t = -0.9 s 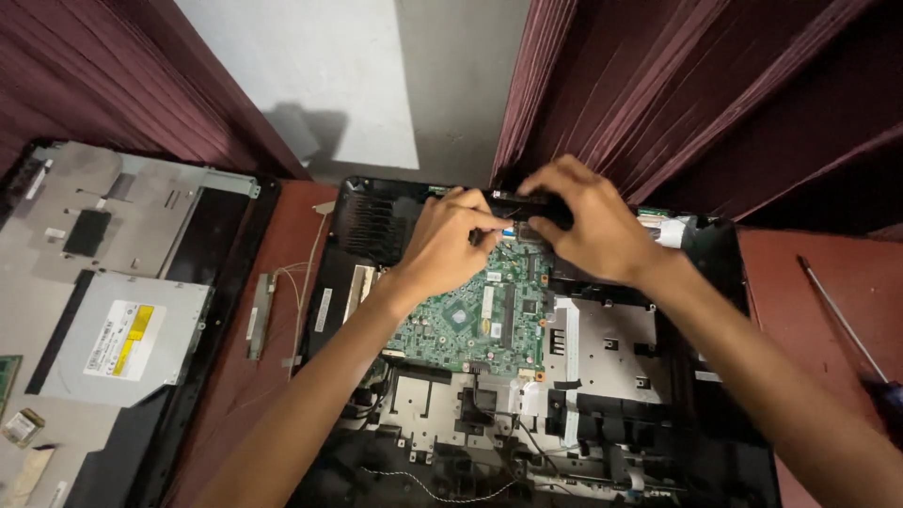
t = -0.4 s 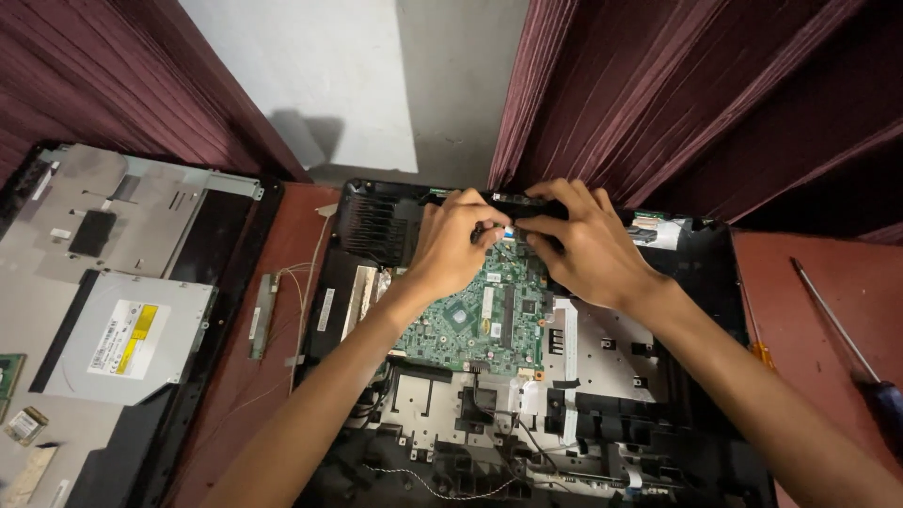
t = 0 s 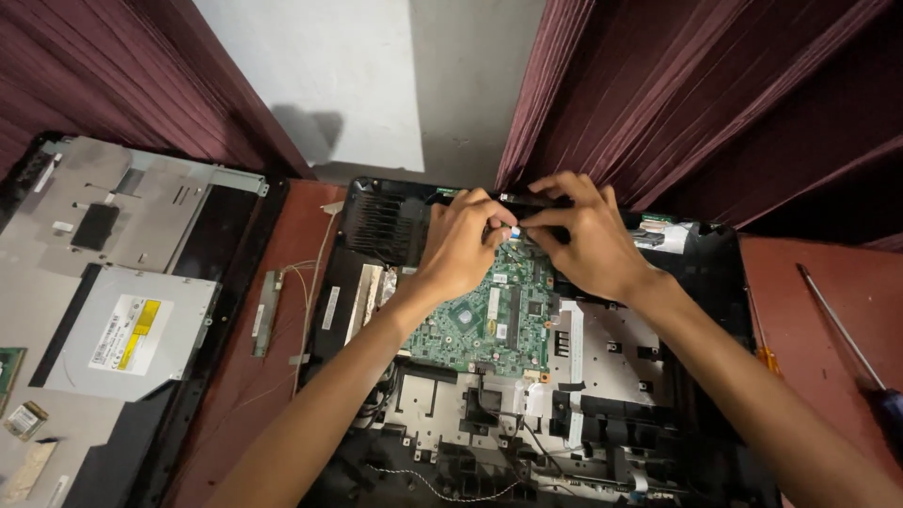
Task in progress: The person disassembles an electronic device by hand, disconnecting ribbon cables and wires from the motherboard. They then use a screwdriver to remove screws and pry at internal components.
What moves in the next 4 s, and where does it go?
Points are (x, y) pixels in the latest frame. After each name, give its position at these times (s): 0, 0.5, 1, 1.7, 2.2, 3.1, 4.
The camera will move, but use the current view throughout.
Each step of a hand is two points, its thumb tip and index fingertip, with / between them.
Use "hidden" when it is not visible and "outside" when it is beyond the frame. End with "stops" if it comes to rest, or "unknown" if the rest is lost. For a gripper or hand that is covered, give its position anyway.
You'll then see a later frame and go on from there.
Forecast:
right hand: (532, 232)/(527, 231) (527, 230)/(526, 228) (527, 233)/(526, 228) (570, 148)/(546, 158) (573, 155)/(548, 159) (525, 180)/(526, 160) (507, 194)/(511, 153)

